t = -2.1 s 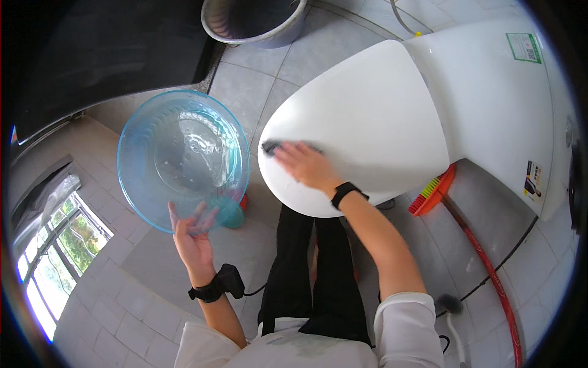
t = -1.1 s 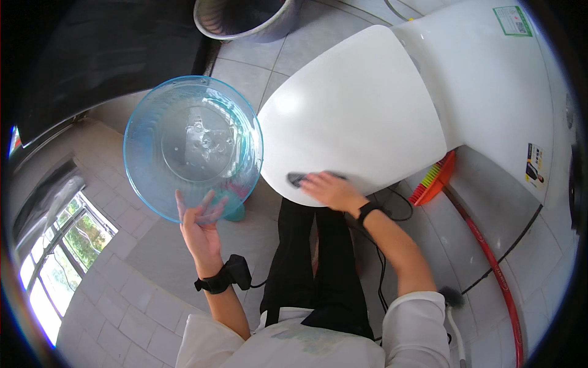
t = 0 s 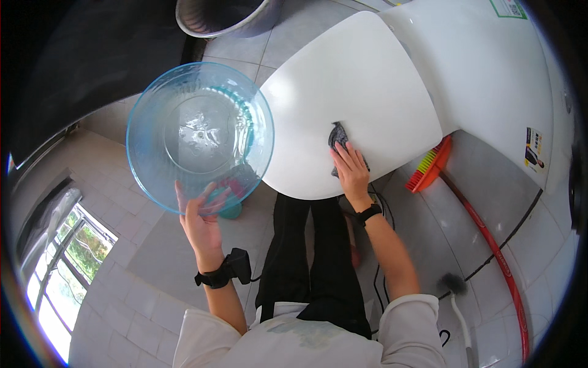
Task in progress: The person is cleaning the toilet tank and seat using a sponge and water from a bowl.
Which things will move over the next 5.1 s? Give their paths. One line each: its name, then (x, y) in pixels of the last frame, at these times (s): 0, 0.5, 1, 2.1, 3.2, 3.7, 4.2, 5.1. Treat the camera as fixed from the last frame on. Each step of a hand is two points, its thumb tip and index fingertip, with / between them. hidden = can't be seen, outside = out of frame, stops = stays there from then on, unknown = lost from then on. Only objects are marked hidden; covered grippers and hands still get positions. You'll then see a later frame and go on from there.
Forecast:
translucent blue plastic basin: (199, 139) (202, 124) (216, 117) (213, 119) (162, 160) (160, 162) (165, 152) (168, 139)
dark gray sponge cloth: (342, 145) (313, 144) (312, 130) (334, 103) (365, 37) (261, 111) (345, 72) (268, 162)
left hand: (199, 199)/(180, 181) (200, 212)/(160, 185) (210, 209)/(154, 185) (200, 203)/(148, 186) (173, 221)/(141, 210) (176, 223)/(148, 211) (178, 218)/(147, 204) (184, 212)/(151, 194)
right hand: (334, 158)/(332, 147) (323, 115)/(302, 104) (328, 104)/(306, 89) (349, 84)/(330, 75) (352, 53)/(352, 37) (265, 133)/(254, 117) (339, 92)/(337, 74) (264, 176)/(253, 160)

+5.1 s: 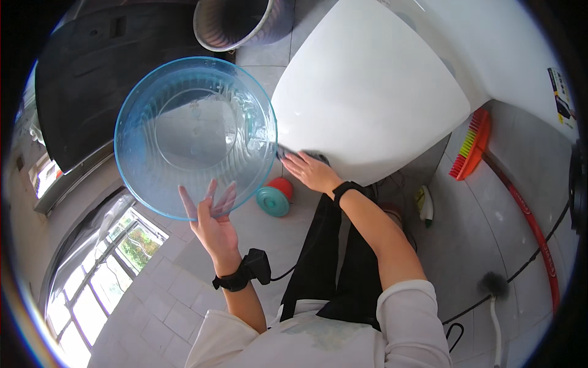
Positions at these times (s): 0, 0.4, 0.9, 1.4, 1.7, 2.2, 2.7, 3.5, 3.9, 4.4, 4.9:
translucent blue plastic basin: (196, 138) (196, 136) (199, 138) (192, 146) (198, 151) (199, 158) (194, 166) (199, 162) (197, 165) (193, 158) (200, 152)
dark gray sponge cloth: (301, 155) (344, 155) (400, 48) (328, 119) (367, 94) (318, 49) (284, 118) (304, 63) (288, 121) (353, 171) (344, 29)
left hand: (209, 197)/(185, 185) (209, 197)/(186, 184) (210, 198)/(187, 184) (208, 202)/(186, 191) (212, 204)/(193, 194) (210, 207)/(194, 200) (209, 212)/(194, 206) (212, 211)/(196, 204) (210, 212)/(195, 207) (208, 208)/(190, 201) (212, 205)/(194, 197)
right hand: (299, 169)/(287, 155) (354, 170)/(341, 160) (402, 67)/(394, 50) (343, 133)/(329, 126) (386, 106)/(368, 99) (301, 59)/(291, 50) (297, 135)/(283, 127) (302, 78)/(285, 68) (290, 140)/(275, 135) (370, 176)/(355, 178) (342, 53)/(330, 37)

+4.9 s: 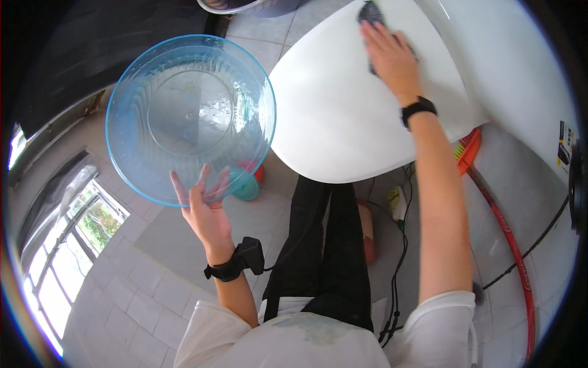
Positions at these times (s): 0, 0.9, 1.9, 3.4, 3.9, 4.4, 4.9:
translucent blue plastic basin: (190, 121) (189, 117) (187, 119) (176, 132) (180, 125) (180, 130) (176, 144)
dark gray sponge cloth: (377, 26) (406, 115) (292, 85) (291, 94) (402, 67) (423, 127) (322, 142)
left hand: (200, 184)/(175, 173) (201, 183)/(173, 169) (199, 184)/(171, 171) (192, 190)/(169, 180) (195, 187)/(169, 173) (195, 189)/(170, 176) (190, 198)/(168, 188)
right hand: (366, 47)/(360, 30) (406, 136)/(401, 120) (289, 111)/(283, 90) (295, 114)/(282, 101) (399, 89)/(397, 69) (406, 141)/(414, 124) (323, 163)/(315, 148)

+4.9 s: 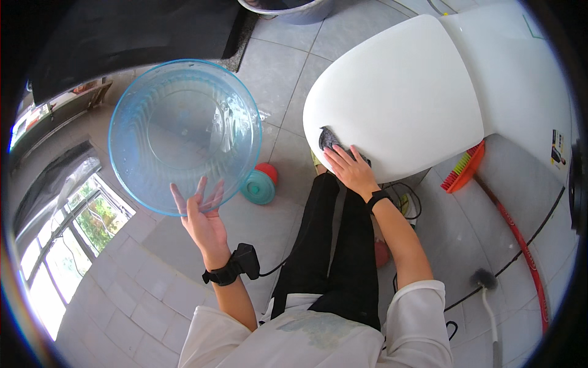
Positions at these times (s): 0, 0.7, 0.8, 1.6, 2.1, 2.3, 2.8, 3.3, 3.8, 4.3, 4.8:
translucent blue plastic basin: (186, 137) (205, 117) (211, 110) (245, 84) (249, 63) (244, 62) (255, 41) (258, 43) (238, 50) (225, 87) (214, 114)
dark gray sponge cloth: (334, 145) (419, 100) (422, 101) (419, 100) (417, 99) (410, 99) (412, 104) (408, 101) (410, 101) (335, 136) (419, 58)
left hand: (198, 194)/(174, 183) (209, 180)/(184, 163) (211, 175)/(187, 156) (231, 146)/(205, 123) (250, 129)/(216, 112) (252, 127)/(216, 114) (255, 103)/(219, 90) (253, 106)/(219, 90) (246, 113)/(211, 102) (253, 141)/(217, 140) (243, 162)/(213, 162)
right hand: (334, 166)/(327, 151) (410, 117)/(412, 98) (411, 118)/(413, 99) (408, 114)/(409, 99) (405, 116)/(406, 99) (403, 119)/(401, 102) (406, 125)/(401, 107) (404, 123)/(399, 106) (405, 124)/(401, 107) (340, 157)/(329, 141) (408, 83)/(407, 62)

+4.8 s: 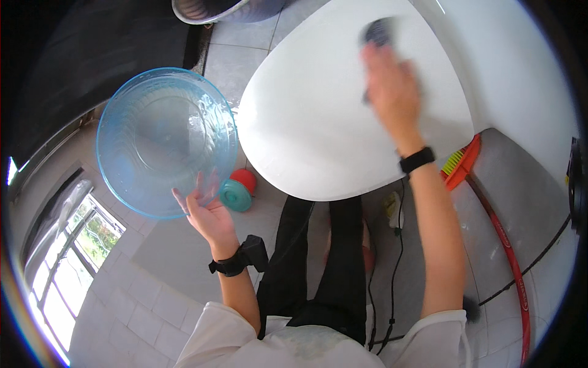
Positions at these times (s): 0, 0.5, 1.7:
translucent blue plastic basin: (167, 144) (169, 140) (173, 156)
dark gray sponge cloth: (381, 48) (390, 25) (387, 15)
right hand: (371, 79)/(366, 54) (383, 51)/(374, 29) (386, 35)/(374, 16)

